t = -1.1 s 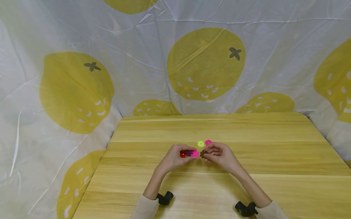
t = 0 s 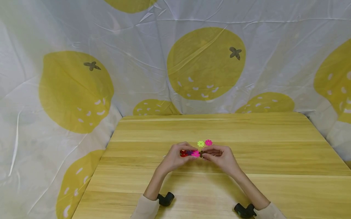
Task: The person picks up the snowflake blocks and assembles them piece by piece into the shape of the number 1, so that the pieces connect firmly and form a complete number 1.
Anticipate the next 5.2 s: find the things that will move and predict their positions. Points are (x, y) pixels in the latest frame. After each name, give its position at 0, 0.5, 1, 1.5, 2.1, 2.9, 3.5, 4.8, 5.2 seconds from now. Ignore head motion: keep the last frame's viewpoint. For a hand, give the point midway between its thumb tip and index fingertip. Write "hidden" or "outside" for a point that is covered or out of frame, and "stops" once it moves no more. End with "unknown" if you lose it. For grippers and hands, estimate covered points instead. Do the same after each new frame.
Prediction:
pink snowflake block: (208, 142) (208, 142) (208, 142) (208, 142) (208, 142) (208, 142) (208, 142) (213, 145) (213, 150)
right hand: (199, 154) (199, 153) (199, 153) (200, 152) (200, 153) (201, 150) (211, 139) (208, 146) (209, 151)

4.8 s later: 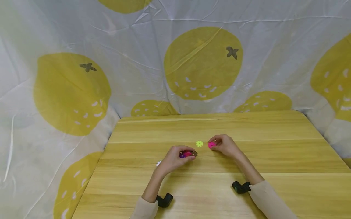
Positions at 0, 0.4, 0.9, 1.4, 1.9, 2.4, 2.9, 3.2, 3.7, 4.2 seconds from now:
pink snowflake block: (212, 145) (211, 151) (209, 152) (205, 156) (202, 157) (200, 158) (201, 153) stops
right hand: (206, 146) (207, 151) (207, 152) (202, 155) (200, 156) (198, 158) (200, 153) stops

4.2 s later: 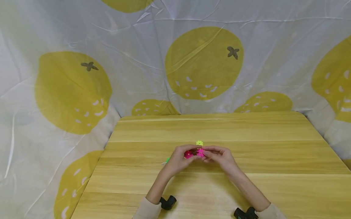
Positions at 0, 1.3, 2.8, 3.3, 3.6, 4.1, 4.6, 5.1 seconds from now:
multicolored snowflake block chain: (186, 156) (178, 151) (181, 154) (180, 153) (180, 152) (181, 154) (185, 158) (186, 162)
brown snowflake block: (195, 153) (185, 149) (189, 152) (187, 151) (187, 151) (188, 152) (192, 154) (195, 152)
pink snowflake block: (201, 153) (191, 149) (195, 153) (194, 152) (194, 152) (196, 154) (198, 153) (198, 148)
yellow snowflake block: (200, 143) (200, 146) (202, 151) (201, 151) (200, 152) (200, 153) (203, 150) (203, 143)
left hand: (198, 154) (189, 151) (193, 155) (193, 155) (192, 154) (193, 156) (191, 152) (192, 150)

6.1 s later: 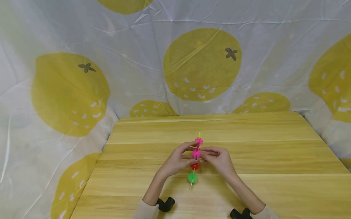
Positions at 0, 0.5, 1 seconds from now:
multicolored snowflake block chain: (196, 160) (201, 155) (202, 153)

